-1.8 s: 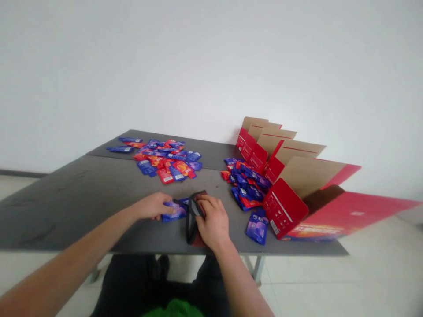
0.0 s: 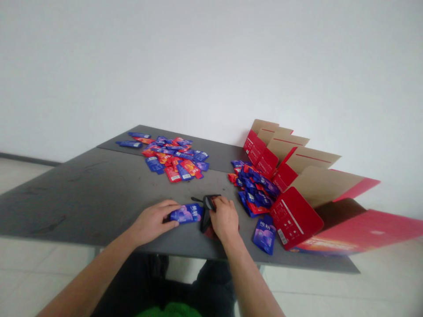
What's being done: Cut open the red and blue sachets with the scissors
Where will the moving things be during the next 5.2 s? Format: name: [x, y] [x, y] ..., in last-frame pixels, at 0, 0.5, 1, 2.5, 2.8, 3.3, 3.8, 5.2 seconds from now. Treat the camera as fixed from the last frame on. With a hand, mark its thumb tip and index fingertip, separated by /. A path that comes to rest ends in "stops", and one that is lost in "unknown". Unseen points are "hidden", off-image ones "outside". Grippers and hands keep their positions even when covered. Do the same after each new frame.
black and dark red hand tool: [208, 215] [189, 217] [172, 220] [192, 209] [190, 206] [208, 205] [196, 207] [209, 210]
blue sachet: [186, 214] [177, 212] [189, 211] [178, 210] [176, 211] [184, 210] stops
right hand: [213, 205]/[210, 201] [196, 210]/[195, 209] [174, 214]/[173, 209] [200, 203]/[197, 202] [196, 198]/[195, 193] [213, 196]/[213, 194] [203, 202]/[204, 199] [217, 202]/[219, 200]

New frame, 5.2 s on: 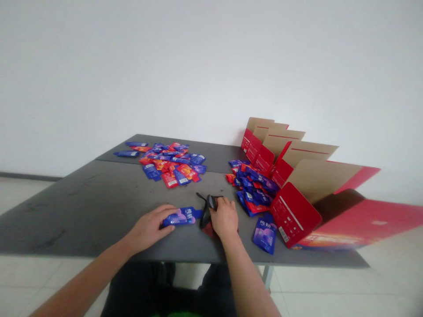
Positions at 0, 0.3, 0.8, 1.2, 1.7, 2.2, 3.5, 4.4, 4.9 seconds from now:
black and dark red hand tool: [208, 214] [208, 214] [210, 212] [183, 221] [217, 218] [223, 211] [206, 216] [190, 221] [185, 224]
blue sachet: [180, 217] [180, 217] [185, 198] [188, 208] [192, 223] [194, 228] [194, 210] [182, 221] hidden
left hand: [171, 225]/[179, 211] [172, 225]/[181, 212] [180, 203]/[177, 203] [185, 217]/[182, 218] [181, 215]/[183, 215] [181, 220]/[184, 219] [180, 220]/[183, 223] [178, 215]/[180, 212] [179, 223]/[185, 216]
right hand: [215, 205]/[216, 203] [215, 208]/[215, 203] [216, 205]/[218, 200] [190, 214]/[191, 209] [220, 210]/[220, 206] [225, 201]/[226, 194] [213, 212]/[209, 209] [193, 215]/[191, 208] [192, 215]/[195, 212]

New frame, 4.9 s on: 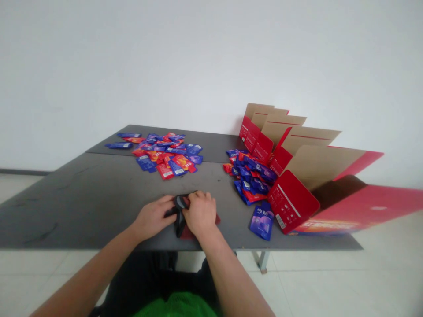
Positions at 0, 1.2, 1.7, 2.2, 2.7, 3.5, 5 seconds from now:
black and dark red hand tool: [182, 215] [200, 207] [195, 208] [187, 211] [180, 215] [207, 206] [216, 224]
blue sachet: hidden [187, 209] [185, 209] [180, 210] [184, 210] [191, 211] [193, 198]
left hand: [175, 214]/[181, 207] [177, 215]/[182, 207] [177, 214]/[181, 207] [176, 214]/[181, 209] [175, 215]/[178, 211] [178, 215]/[182, 206] [185, 203]/[189, 202]
right hand: [188, 206]/[192, 203] [204, 200]/[205, 199] [200, 201]/[202, 200] [194, 201]/[195, 200] [185, 203]/[187, 202] [211, 197]/[213, 195] [225, 219]/[223, 209]

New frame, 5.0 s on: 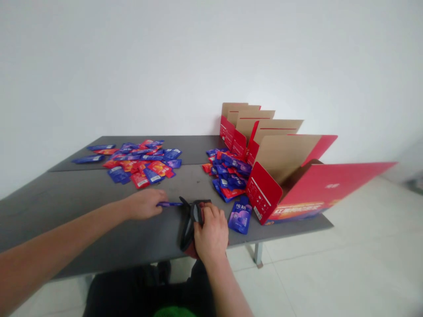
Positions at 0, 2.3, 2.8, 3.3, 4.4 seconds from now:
black and dark red hand tool: [192, 226] hidden hidden [193, 230] [150, 213]
blue sachet: hidden hidden [125, 153] [116, 173] [144, 216]

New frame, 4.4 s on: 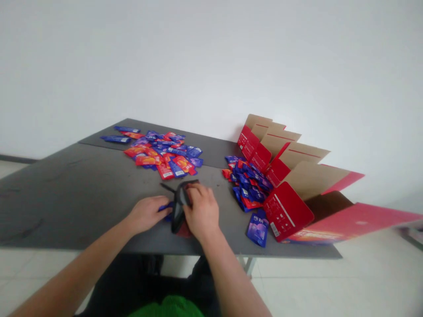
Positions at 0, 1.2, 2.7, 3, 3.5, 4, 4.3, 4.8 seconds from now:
black and dark red hand tool: [181, 208] [178, 216] [175, 216] [201, 210] [206, 210] [210, 210] [178, 217] [214, 218]
blue sachet: [168, 208] [169, 216] hidden [183, 212] [186, 212] [188, 211] [169, 215] [191, 210]
left hand: [168, 209]/[166, 212] [169, 207]/[170, 210] [169, 207]/[172, 209] [170, 207]/[174, 205] [170, 207]/[174, 208] [170, 208]/[173, 210] stops
right hand: [188, 200]/[187, 193] [186, 205]/[186, 204] [183, 205]/[184, 202] [208, 199]/[207, 197] [213, 201]/[212, 199] [215, 201]/[215, 200] [187, 201]/[188, 202] [223, 213]/[221, 207]

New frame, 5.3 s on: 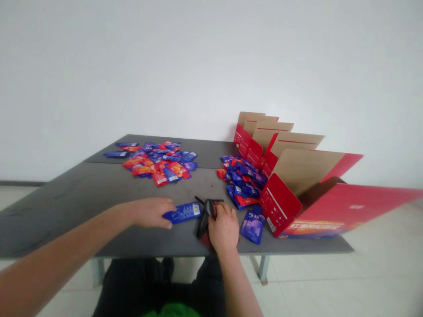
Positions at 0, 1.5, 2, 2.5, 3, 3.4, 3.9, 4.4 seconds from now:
black and dark red hand tool: [206, 220] [207, 220] [176, 212] [195, 202] [193, 204] [200, 208] [197, 209] [195, 211]
blue sachet: [184, 212] [182, 206] [166, 209] [178, 213] stops
left hand: [168, 225]/[173, 216] [173, 209]/[166, 213] [168, 209]/[166, 212] stops
right hand: [215, 214]/[214, 208] [216, 215]/[214, 207] [183, 207]/[183, 200] [198, 197]/[197, 192] [196, 197]/[195, 193] [200, 199]/[200, 197] [200, 201]/[200, 199] [200, 202]/[200, 202]

